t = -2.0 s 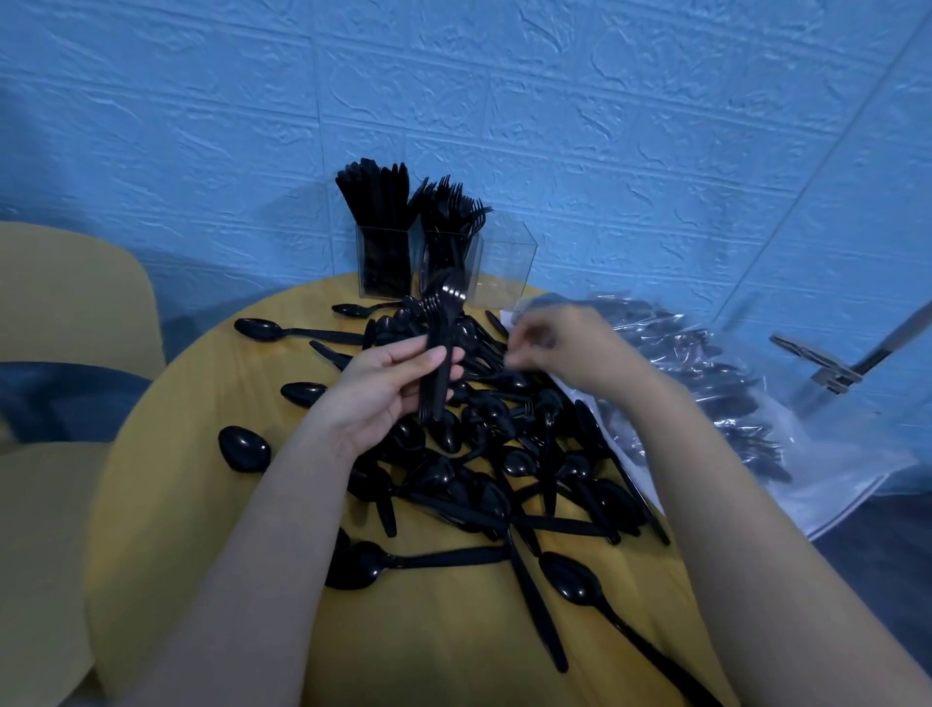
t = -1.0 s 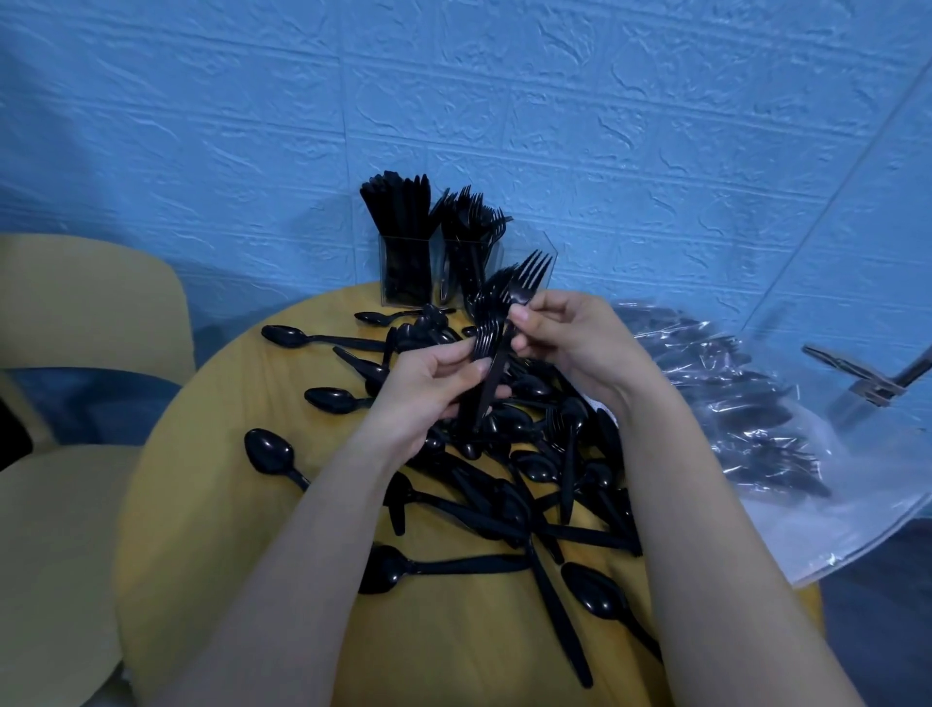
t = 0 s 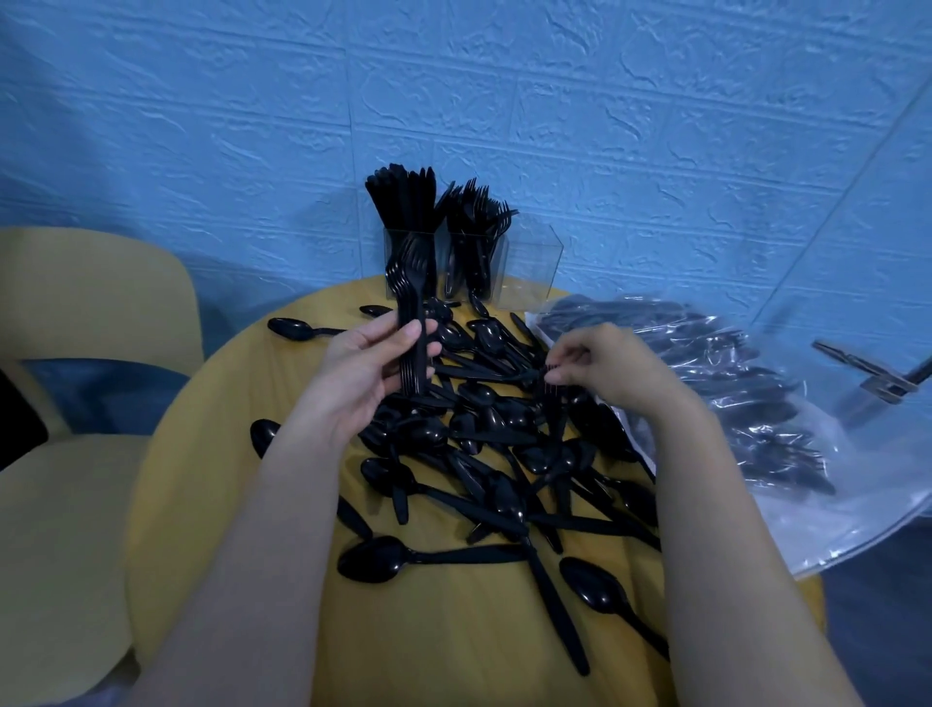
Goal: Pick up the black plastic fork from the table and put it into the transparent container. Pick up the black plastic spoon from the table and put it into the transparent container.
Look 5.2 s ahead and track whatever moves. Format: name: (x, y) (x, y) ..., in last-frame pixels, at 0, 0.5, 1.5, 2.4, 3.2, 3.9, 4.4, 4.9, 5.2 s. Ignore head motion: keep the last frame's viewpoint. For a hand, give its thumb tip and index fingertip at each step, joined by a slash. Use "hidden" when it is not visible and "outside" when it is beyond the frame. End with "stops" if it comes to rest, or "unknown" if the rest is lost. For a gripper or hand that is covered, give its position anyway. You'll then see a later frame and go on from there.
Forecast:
bunch of black plastic forks: (411, 318) (456, 343) (422, 320) (424, 186) (508, 174) (472, 239) stops
black plastic fork: (556, 430) (519, 346) (424, 309) hidden hidden hidden hidden hidden hidden
left hand: (418, 327)/(427, 312) (462, 348)/(470, 330) (416, 331)/(443, 303) (421, 210)/(442, 188) (447, 239)/(465, 221) (445, 272)/(468, 257) (500, 438)/(512, 395) (468, 465)/(477, 404) (487, 498)/(504, 446)
right hand: (544, 377)/(546, 368) (561, 282)/(556, 273) (471, 251)/(464, 239) (422, 153)/(415, 158) (507, 153)/(516, 151) (475, 217)/(492, 154) (557, 391)/(535, 383) (561, 476)/(541, 442) (632, 503)/(606, 478)

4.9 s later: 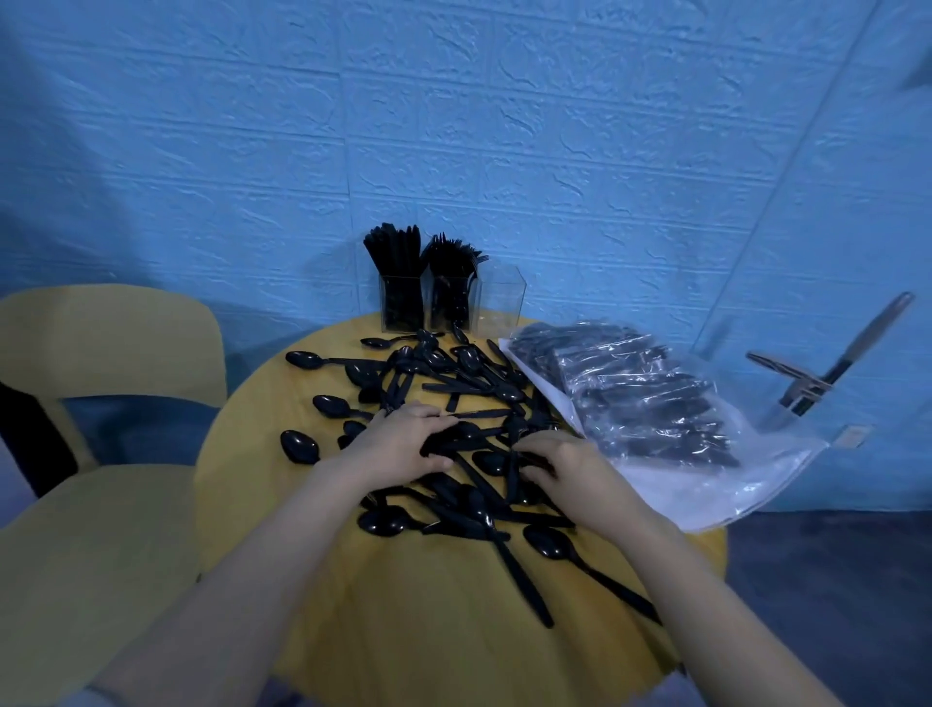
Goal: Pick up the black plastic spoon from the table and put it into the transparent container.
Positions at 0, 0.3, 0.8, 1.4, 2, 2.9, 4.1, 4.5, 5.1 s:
black plastic fork: hidden hidden (528, 419) (513, 359) (499, 253) hidden hidden hidden hidden
left hand: (453, 459)/(460, 412) (468, 481)/(481, 442) (486, 483)/(492, 459) (470, 383)/(476, 350) (438, 295)/(449, 273) (363, 352)/(398, 340) (411, 535)/(434, 505) (408, 524)/(436, 496) (446, 484)/(444, 449)
right hand: (525, 462)/(510, 438) (578, 478)/(559, 461) (536, 419)/(538, 406) (528, 347)/(520, 341) (518, 238)/(510, 239) (451, 301)/(450, 281) (516, 487)/(514, 455) (542, 490)/(515, 469) (529, 439)/(518, 429)

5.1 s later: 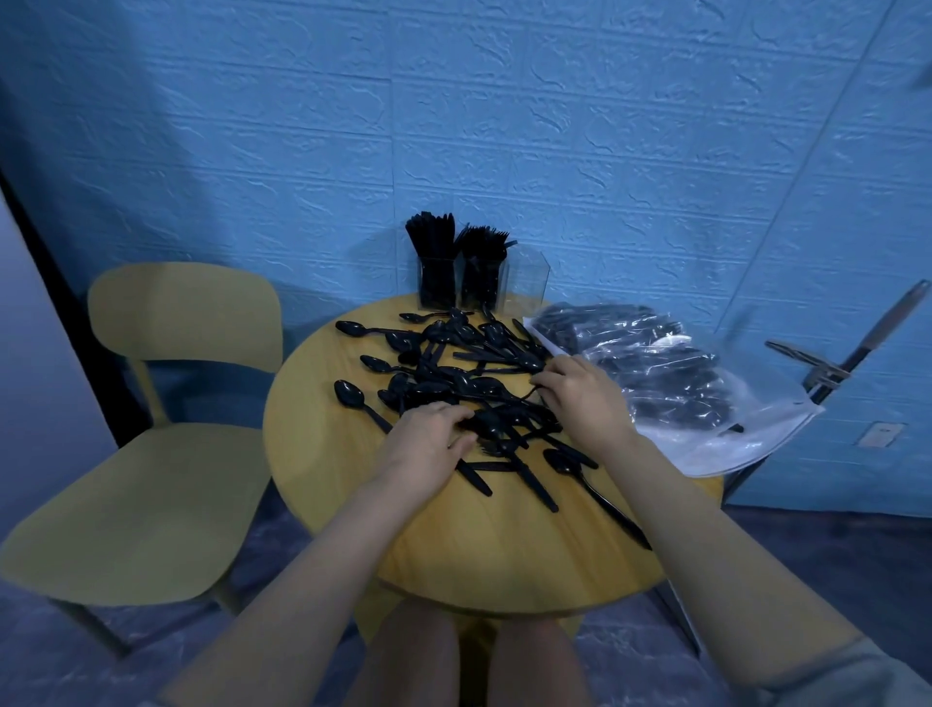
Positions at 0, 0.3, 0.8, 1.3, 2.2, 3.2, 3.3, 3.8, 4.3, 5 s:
black plastic fork: hidden hidden hidden (513, 371) (508, 255) hidden hidden hidden hidden hidden
black plastic spoon: (590, 490) (590, 490) (590, 490) (590, 490) (590, 490) (590, 490) (590, 490) (590, 490) (585, 472) (560, 467)
left hand: (473, 426)/(472, 398) (495, 446)/(503, 417) (482, 454)/(492, 426) (448, 426)/(437, 387) (466, 300)/(471, 269) (437, 299)/(454, 270) (428, 302)/(445, 275) (470, 392)/(487, 369) (493, 481)/(514, 455) (455, 460)/(473, 441)
right hand: (546, 395)/(537, 386) (523, 406)/(516, 393) (518, 439)/(519, 439) (533, 376)/(522, 370) (509, 253)/(514, 253) (496, 277)/(489, 240) (496, 272)/(492, 236) (502, 365)/(497, 352) (576, 485)/(586, 471) (554, 446)/(548, 437)

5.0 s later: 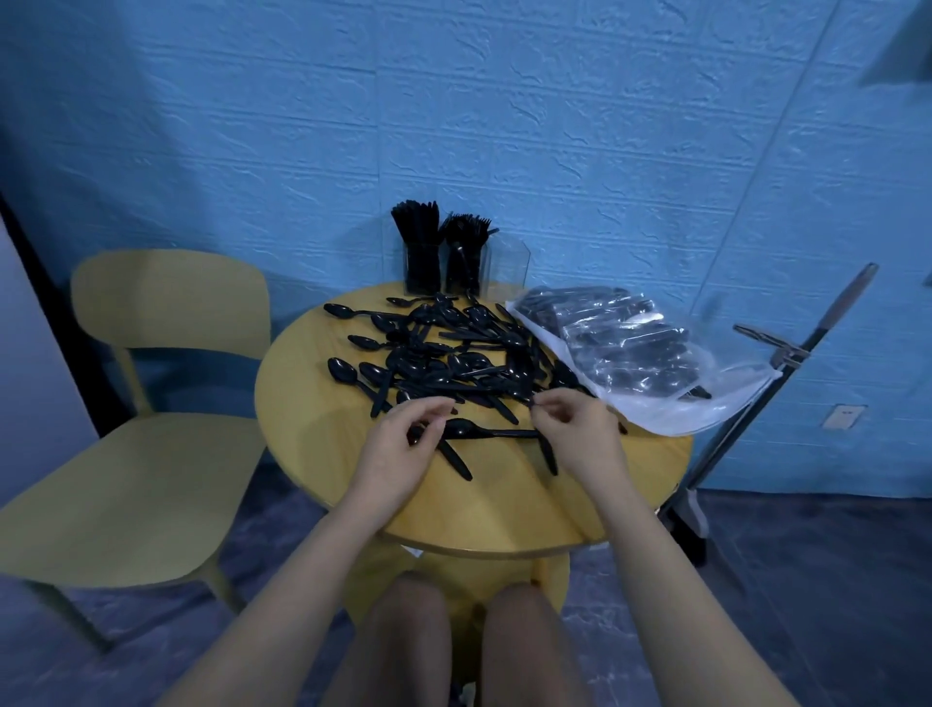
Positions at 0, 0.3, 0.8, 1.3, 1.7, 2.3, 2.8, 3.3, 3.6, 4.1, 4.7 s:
black plastic spoon: (542, 433) (418, 359) (360, 363) (390, 358) hidden hidden hidden hidden hidden hidden hidden
black plastic spoon: (495, 433) (495, 433) (495, 433) (495, 433) (495, 433) (423, 432) (418, 349) (368, 354) hidden hidden hidden
black plastic spoon: (364, 388) (364, 388) (364, 388) (364, 388) (364, 388) (364, 388) (364, 388) (364, 388) (377, 396) (377, 386) (388, 385)
black plastic spoon: (440, 445) (440, 445) (450, 439) (394, 349) (387, 365) hidden hidden hidden hidden hidden hidden
stack of black plastic spoons: hidden hidden hidden hidden (383, 361) (359, 357) (374, 356) (366, 354) (322, 342) (315, 343) (338, 344)
left hand: (443, 418)/(459, 400) (420, 393)/(423, 364) (370, 379)/(376, 370) (389, 381)/(393, 358) (391, 380)/(395, 359) (365, 373)/(373, 360) (377, 376)/(387, 359) (378, 378)/(385, 360) (337, 363)/(345, 348) (331, 363)/(334, 345) (351, 368)/(352, 349)
right hand: (536, 406)/(530, 399) (418, 367)/(416, 363) (431, 422)/(435, 426) (393, 348)/(389, 351) (390, 363)/(390, 362) (403, 438)/(404, 419) (418, 328)/(417, 325) (359, 323)/(367, 316) (364, 360)/(371, 360) (374, 389)/(382, 390) (391, 377)/(408, 370)

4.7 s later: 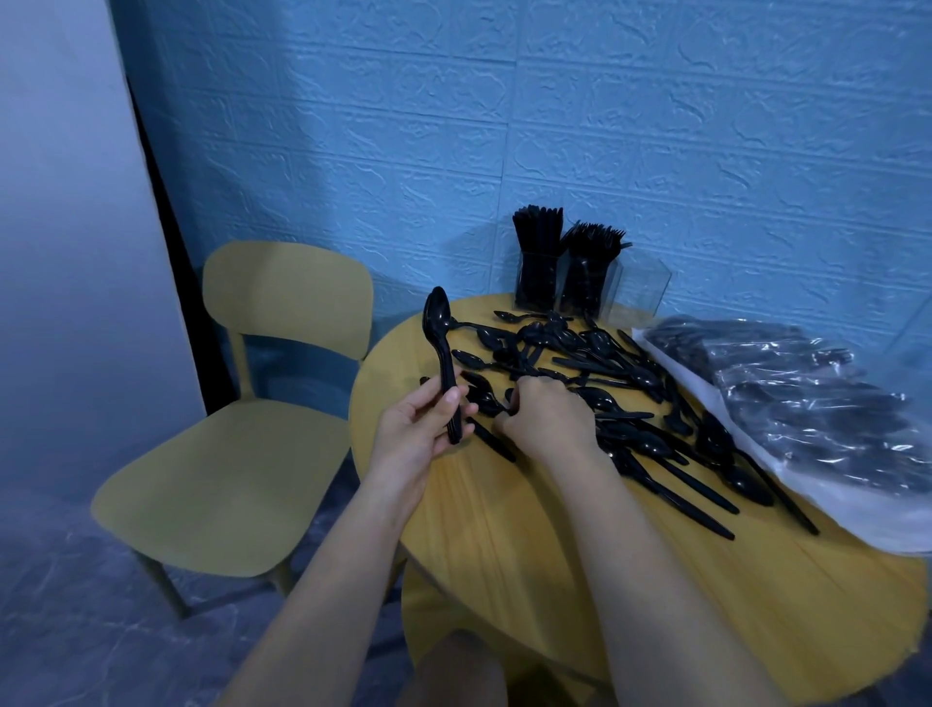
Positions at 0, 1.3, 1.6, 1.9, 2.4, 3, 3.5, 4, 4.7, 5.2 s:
stack of black plastic spoons: (446, 361) (452, 362) (438, 359) (437, 362) (458, 363) (415, 363) (432, 364) (461, 369) (437, 365) (458, 366)
black plastic spoon: hidden (524, 448) (523, 449) (536, 443) (476, 359) hidden hidden hidden hidden hidden
black plastic spoon: (481, 430) (481, 430) (481, 430) (481, 430) (481, 430) (467, 423) (485, 363) (464, 369) hidden hidden
black plastic spoon: hidden hidden hidden hidden hidden hidden (504, 411) (505, 410) (506, 410) (479, 360)
left hand: (458, 391)/(460, 369) (467, 392)/(469, 367) (455, 389)/(458, 370) (454, 388)/(456, 369) (472, 400)/(479, 376) (436, 388)/(440, 369) (454, 391)/(454, 370) (475, 396)/(477, 368) (452, 389)/(454, 371) (471, 394)/(473, 368)
right hand: (498, 406)/(517, 400) (481, 374)/(490, 373) (498, 434)/(513, 428) (507, 420)/(514, 421) (480, 353)/(469, 353) (455, 424)/(463, 413) (474, 370)/(484, 373) (454, 370)/(471, 373) (493, 400)/(497, 389) (472, 355)/(473, 349)

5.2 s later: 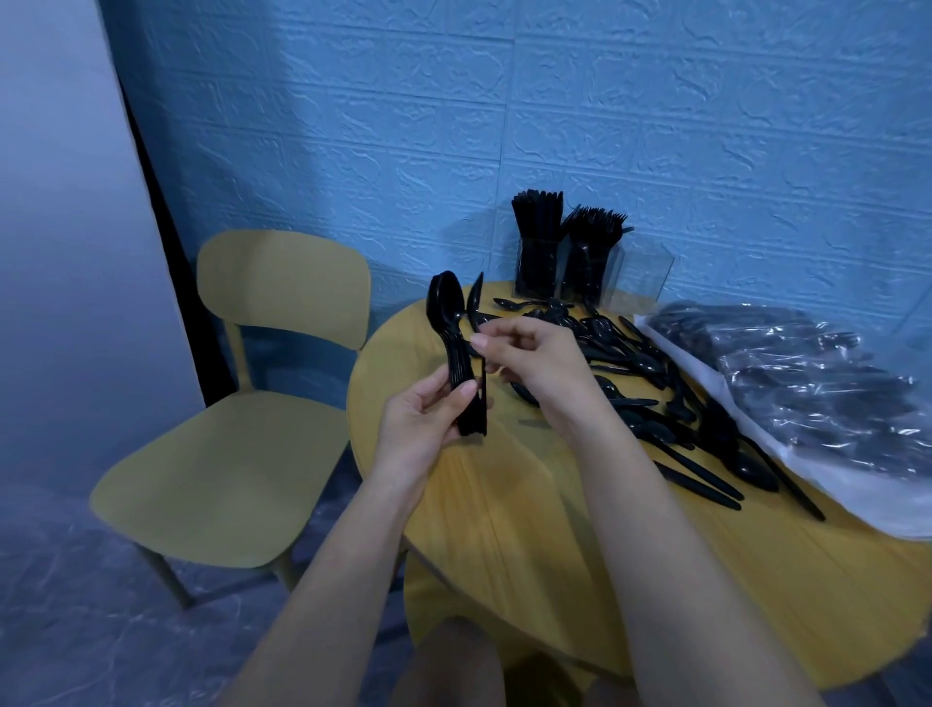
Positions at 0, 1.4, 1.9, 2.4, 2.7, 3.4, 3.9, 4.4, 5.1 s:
stack of black plastic spoons: (457, 353) (542, 385) (561, 361) (617, 300) (656, 267) (663, 210) (639, 262) stops
black plastic spoon: hidden (663, 364) (594, 383) hidden hidden hidden hidden hidden hidden
left hand: (471, 382)/(473, 355) (556, 412)/(556, 388) (582, 377)/(589, 361) (637, 319)/(644, 306) (664, 293)/(669, 287) (618, 278)/(641, 242) (626, 273)/(644, 239) (598, 314)/(616, 301) (563, 412)/(576, 398)
right hand: (471, 342)/(473, 335) (650, 358)/(664, 359) (589, 384)/(576, 354) (639, 303)/(635, 296) (644, 257)/(657, 276) (657, 204)/(660, 212) (629, 249)/(649, 252) (633, 295)/(634, 288) (631, 448)/(632, 442)

